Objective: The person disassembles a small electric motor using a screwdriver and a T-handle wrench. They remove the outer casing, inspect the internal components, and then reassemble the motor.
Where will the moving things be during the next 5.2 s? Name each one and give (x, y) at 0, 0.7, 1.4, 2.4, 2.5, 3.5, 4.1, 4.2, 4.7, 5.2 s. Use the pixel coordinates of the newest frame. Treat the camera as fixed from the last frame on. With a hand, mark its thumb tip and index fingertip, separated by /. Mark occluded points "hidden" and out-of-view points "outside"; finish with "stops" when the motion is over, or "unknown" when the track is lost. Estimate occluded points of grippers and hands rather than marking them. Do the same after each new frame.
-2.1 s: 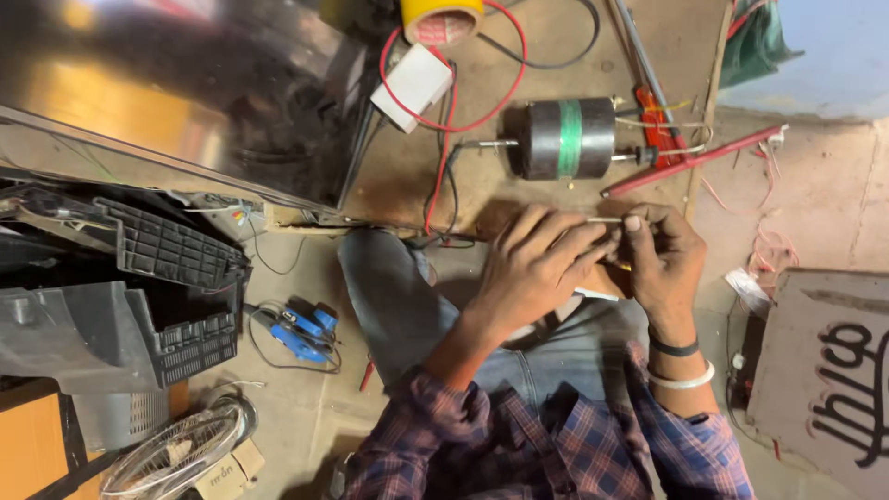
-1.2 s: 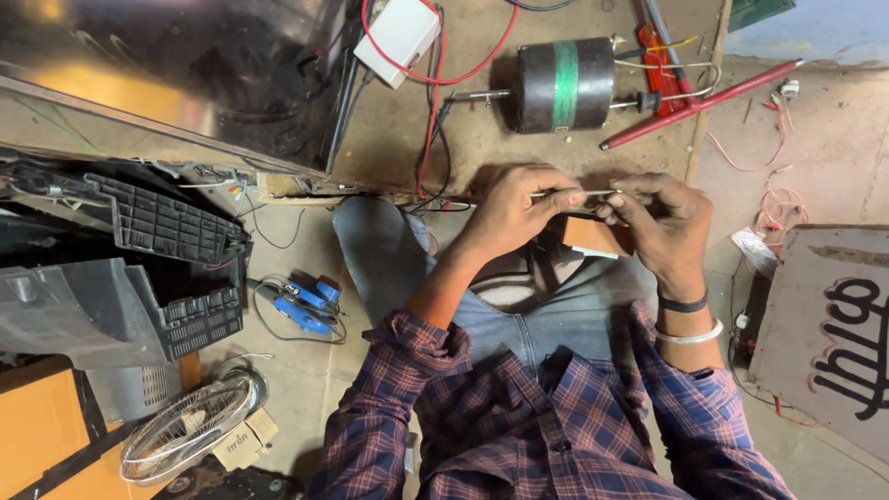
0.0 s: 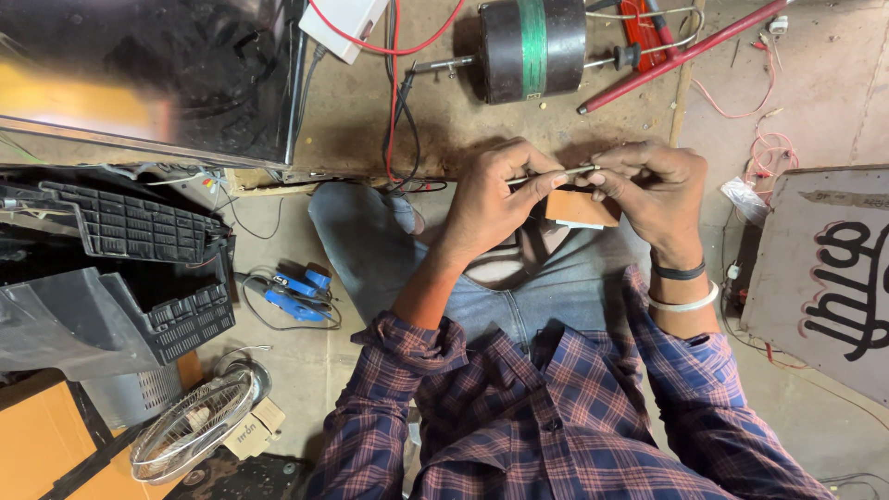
black electric motor with green band: (532, 49) (532, 49) (532, 49) (532, 49) (532, 49) (524, 84) (532, 103) (534, 114) (543, 125) (553, 138)
red T-handle socket wrench: (658, 25) (658, 25) (658, 25) (658, 25) (658, 25) outside outside outside (730, 220) (738, 238)
long thin metal bolt: (556, 175) (564, 184) (578, 194) hidden hidden (575, 24) stops
left hand: (559, 178)/(552, 171) (568, 187)/(562, 180) (574, 195)/(570, 188) unknown
right hand: (596, 173)/(603, 160) (600, 178)/(606, 167) (620, 167)/(609, 187) (675, 121)/(649, 128) (709, 72)/(705, 81) (639, 15)/outside outside outside (750, 248)/(728, 222) (760, 263)/(738, 237)

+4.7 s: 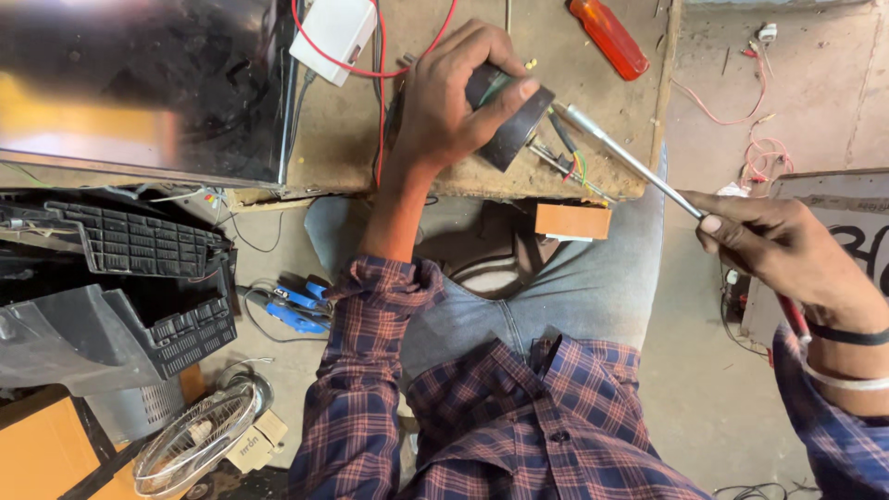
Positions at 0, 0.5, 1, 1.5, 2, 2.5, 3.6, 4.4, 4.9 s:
black electric motor with green band: (500, 111) (511, 128) (521, 137) (517, 135) (503, 127) (496, 122) (487, 116) stops
red T-handle socket wrench: (674, 194) (683, 211) (687, 207) (690, 188) (683, 194) (679, 198) (669, 188) (658, 192) (707, 192)
left hand: (532, 85)/(508, 71) (536, 94)/(518, 87) (545, 101)/(526, 95) (542, 94)/(521, 92) (528, 88)/(507, 84) (521, 80)/(500, 82) (505, 73)/(492, 72) stops
right hand: (708, 228)/(688, 205) (719, 243)/(699, 219) (729, 225)/(688, 218) (724, 217)/(717, 212) (695, 234)/(707, 229) (718, 229)/(689, 225) (696, 217)/(665, 222) (677, 230)/(664, 212) (733, 214)/(701, 213)

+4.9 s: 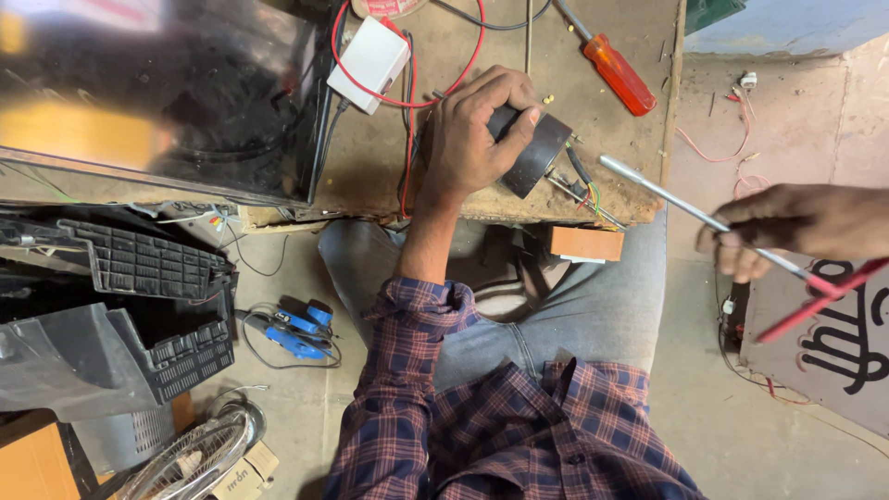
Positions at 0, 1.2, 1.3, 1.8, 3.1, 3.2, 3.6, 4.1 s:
black electric motor with green band: (524, 146) (523, 151) (523, 152) (526, 155) (520, 154) (519, 155) (521, 163) (525, 171)
red T-handle socket wrench: (714, 222) (564, 79) stops
left hand: (537, 110)/(523, 109) (530, 119)/(520, 113) (530, 120)/(519, 113) (529, 124)/(521, 117) (527, 124)/(516, 121) (523, 126)/(515, 122) (523, 136)/(520, 130) (526, 143)/(522, 138)
right hand: (739, 243)/(709, 242) (606, 129)/(597, 132) (603, 123)/(601, 135) (624, 119)/(615, 131) (582, 135)/(587, 147) (580, 142)/(587, 142) (591, 128)/(579, 152) (592, 147)/(584, 146)

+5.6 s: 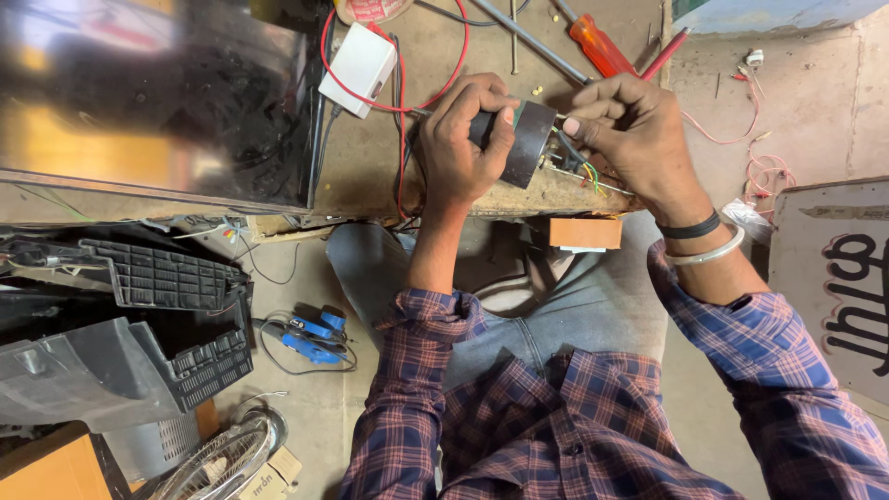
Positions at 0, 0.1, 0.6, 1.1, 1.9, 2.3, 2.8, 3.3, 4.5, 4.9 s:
red T-handle socket wrench: (550, 56) (550, 56) (550, 56) (550, 56) (552, 60) (610, 158) (677, 272) (689, 258) (635, 297) (638, 286)
long thin metal bolt: hidden hidden hidden (417, 70) (471, 39) stops
left hand: (509, 109)/(505, 104) (511, 109)/(505, 103) (489, 90)/(483, 65) (382, 50)/(378, 49) (534, 177)/(448, 124) (526, 177)/(450, 101) (524, 184)/(461, 105) (531, 184)/(469, 105) stops
right hand: (571, 125)/(581, 110) (572, 125)/(572, 117) (551, 128)/(562, 121) (505, 196)/(532, 94) (585, 93)/(593, 77) (801, 115)/(784, 87) (736, 327)/(706, 304) (735, 282)/(698, 300) (667, 349)/(646, 357) (655, 316)/(642, 320)

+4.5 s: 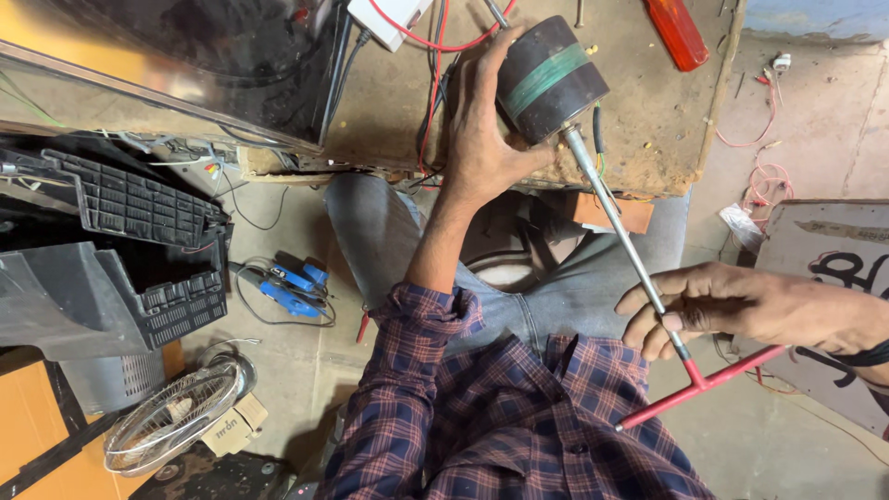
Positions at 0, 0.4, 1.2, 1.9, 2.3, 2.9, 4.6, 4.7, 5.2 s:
black electric motor with green band: (546, 79) (547, 79) (542, 78) (515, 63) (522, 48) (521, 53) (521, 52) (521, 53) (521, 61)
red T-handle socket wrench: (640, 272) (642, 263) (658, 235) (782, 77) (763, 33) outside hidden hidden hidden
left hand: (549, 136)/(512, 30) (551, 141)/(512, 34) (560, 134)/(501, 37) (569, 98)/(461, 30) (560, 98)/(465, 9) (552, 75)/(465, 12) (545, 73)/(466, 8) (542, 73)/(467, 9) (523, 67)/(463, 9)
right hand: (666, 326)/(642, 332) (656, 294)/(640, 296) (665, 257)/(638, 252) (731, 9)/(731, 18) unknown

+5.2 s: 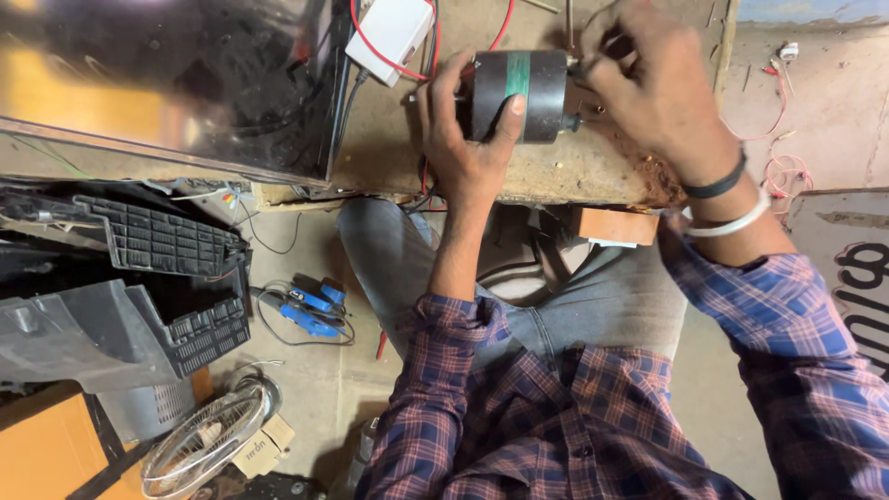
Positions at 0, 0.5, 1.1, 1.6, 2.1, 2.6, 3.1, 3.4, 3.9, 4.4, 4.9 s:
black electric motor with green band: (518, 96) (517, 75) (508, 79) (508, 83) (509, 81) (506, 80) (516, 86) stops
red T-handle socket wrench: hidden hidden (787, 145) (725, 152) (716, 159) (667, 232) (645, 253) (649, 258) (649, 252) (654, 255) (772, 46)
left hand: (520, 101)/(458, 53) (563, 122)/(459, 49) (549, 120)/(455, 69) (548, 119)/(455, 69) (552, 121)/(457, 67) (532, 122)/(450, 59) (540, 152)/(457, 58) (537, 155)/(467, 61) stops
right hand: (602, 60)/(602, 53) (752, 0)/outside (885, 149)/(867, 156) (861, 148)/(831, 162) (813, 179)/(798, 158) (751, 362)/(724, 297) (717, 297)/(677, 289) (695, 306)/(658, 285) (677, 298)/(676, 277) (668, 277)/(662, 278) (770, 72)/(771, 57)

